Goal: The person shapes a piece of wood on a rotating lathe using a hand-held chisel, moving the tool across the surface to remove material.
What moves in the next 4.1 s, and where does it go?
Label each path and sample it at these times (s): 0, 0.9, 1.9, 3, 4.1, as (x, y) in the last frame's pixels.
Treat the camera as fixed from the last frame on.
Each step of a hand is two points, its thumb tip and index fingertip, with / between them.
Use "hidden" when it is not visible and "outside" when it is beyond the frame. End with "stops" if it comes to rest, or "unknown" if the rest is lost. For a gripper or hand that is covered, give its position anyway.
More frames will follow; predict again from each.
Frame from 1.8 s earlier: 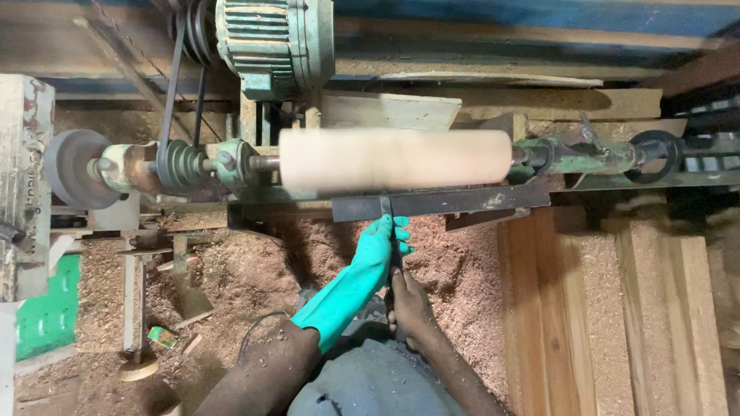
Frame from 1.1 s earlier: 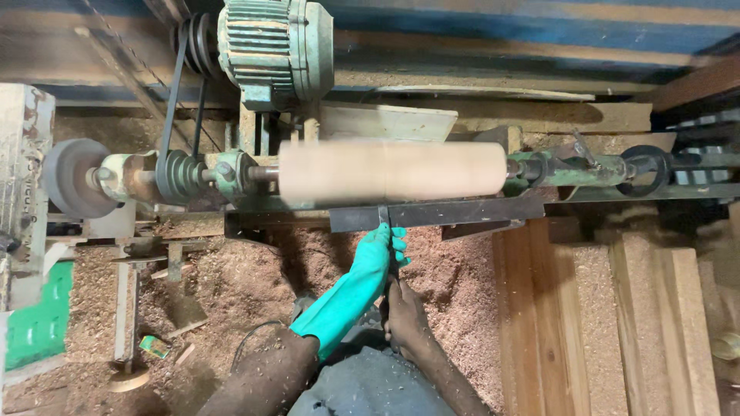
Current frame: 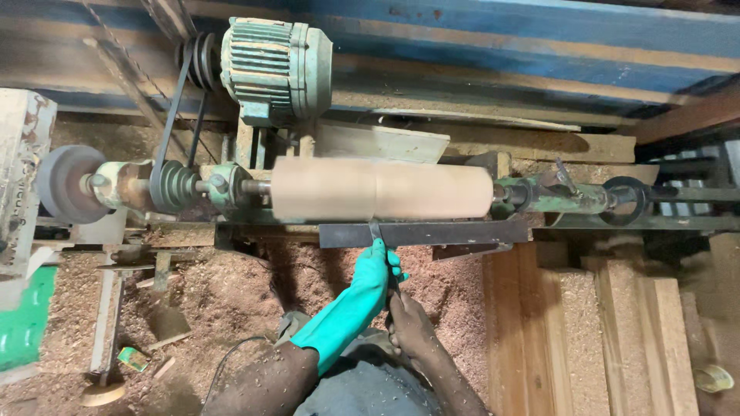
right hand: (392, 291)/(384, 307) (379, 297)/(370, 310) (389, 299)/(374, 308) (392, 290)/(382, 296) (392, 291)/(383, 303)

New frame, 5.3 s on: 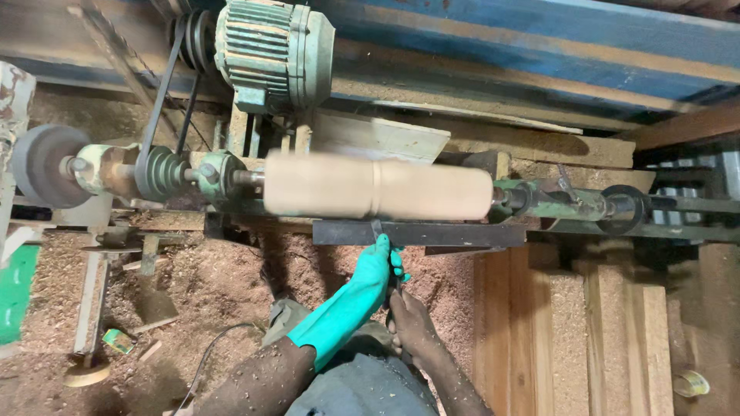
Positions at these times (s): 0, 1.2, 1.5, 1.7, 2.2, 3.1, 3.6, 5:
left hand: (383, 236)/(399, 250) (391, 238)/(398, 253) (400, 240)/(407, 252) (401, 240)/(409, 253) (396, 238)/(407, 251) (384, 236)/(396, 252) (379, 233)/(392, 250) (406, 244)/(416, 261)
right hand: (395, 291)/(385, 304) (395, 296)/(385, 309) (402, 294)/(389, 310) (404, 294)/(392, 308) (401, 293)/(393, 311) (394, 292)/(385, 304) (393, 286)/(388, 301) (384, 300)/(387, 287)

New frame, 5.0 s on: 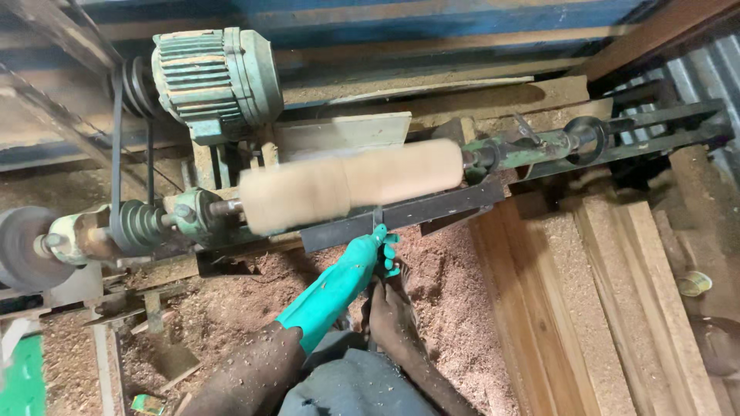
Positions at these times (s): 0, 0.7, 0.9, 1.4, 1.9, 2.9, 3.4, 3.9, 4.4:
metal woodturning chisel: (377, 277) (387, 270) (390, 269) (391, 261) (372, 269) (362, 280) (361, 275) stops
left hand: (382, 227)/(396, 241) (378, 225)/(394, 236) (375, 222)/(389, 235) (362, 223)/(380, 237) (350, 232)/(370, 237) (344, 236)/(360, 245) stops
right hand: (372, 285)/(374, 272) (392, 276)/(381, 291) (394, 272)/(388, 289) (394, 265)/(396, 281) (375, 279)/(377, 295) (363, 287)/(360, 292) (359, 284)/(354, 292) stops

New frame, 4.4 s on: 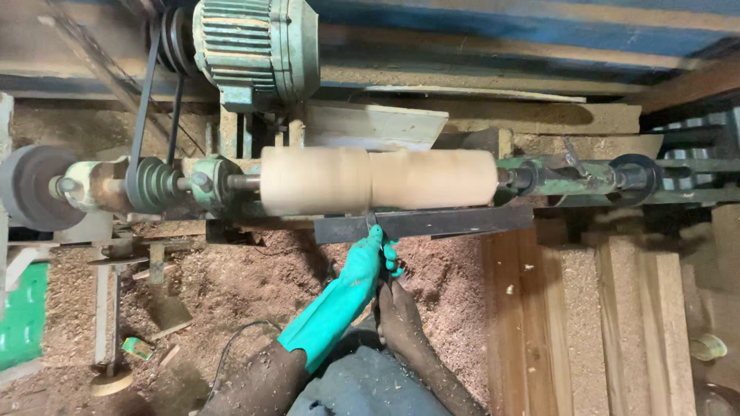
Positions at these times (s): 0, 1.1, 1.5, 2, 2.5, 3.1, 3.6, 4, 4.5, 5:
metal woodturning chisel: (382, 274) (384, 279) (392, 278) (413, 279) (413, 280) (406, 277) (401, 275) (400, 270) (402, 270) (400, 276)
left hand: (376, 228)/(391, 243) (375, 235)/(392, 246) (391, 233)/(407, 245) (417, 234)/(431, 243) (410, 233)/(428, 245) (401, 231)/(419, 245) (391, 229)/(410, 243) (386, 228)/(404, 241) (385, 227)/(402, 243) (392, 232)/(405, 243)
right hand: (382, 285)/(374, 293) (385, 289)/(378, 290) (393, 291)/(383, 284) (414, 289)/(403, 289) (415, 287)/(403, 293) (408, 284)/(399, 295) (402, 281)/(392, 286) (402, 278)/(396, 287) (401, 275)/(402, 291) (400, 283)/(389, 290)

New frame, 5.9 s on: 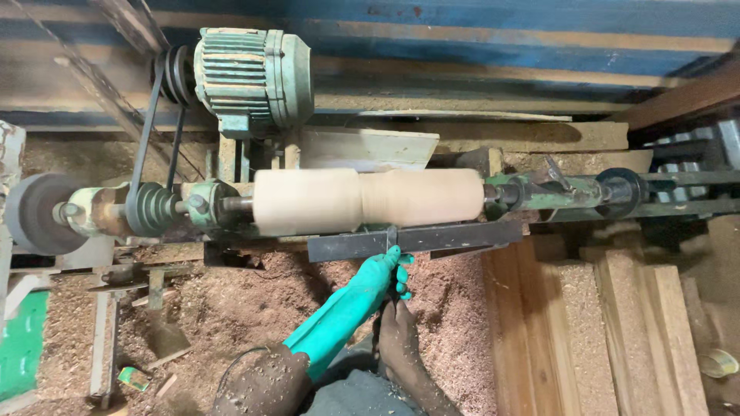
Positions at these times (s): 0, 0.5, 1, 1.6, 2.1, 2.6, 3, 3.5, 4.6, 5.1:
left hand: (395, 249)/(408, 262) (399, 246)/(413, 259) (397, 244)/(413, 258) (393, 242)/(410, 257) (385, 244)/(403, 259) (375, 243)/(393, 257) (369, 240)/(387, 254) (367, 238)/(386, 254) (367, 238)/(386, 252) (375, 238)/(386, 259)
right hand: (389, 299)/(379, 300) (395, 298)/(384, 301) (396, 295)/(385, 303) (396, 296)/(388, 306) (388, 296)/(381, 307) (379, 291)/(374, 306) (378, 290)/(373, 299) (377, 287)/(375, 299) (377, 288)/(374, 297) (382, 290)/(375, 303)

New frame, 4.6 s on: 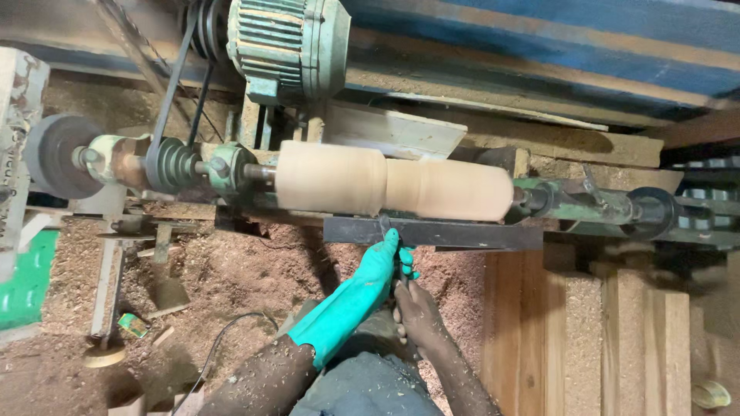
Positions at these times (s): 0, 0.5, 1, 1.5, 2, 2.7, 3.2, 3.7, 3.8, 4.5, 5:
left hand: (392, 232)/(409, 248) (400, 233)/(408, 255) (409, 236)/(414, 258) (415, 240)/(427, 256) (420, 243)/(430, 259) (416, 238)/(430, 255) (407, 234)/(425, 253) (395, 232)/(413, 250) (394, 231)/(412, 249) (385, 230)/(407, 247) (386, 229)/(407, 248)
right hand: (398, 285)/(392, 293) (402, 288)/(393, 299) (404, 290)/(394, 301) (405, 294)/(394, 300) (406, 296)/(397, 289) (411, 289)/(407, 288) (410, 285)/(398, 288) stops

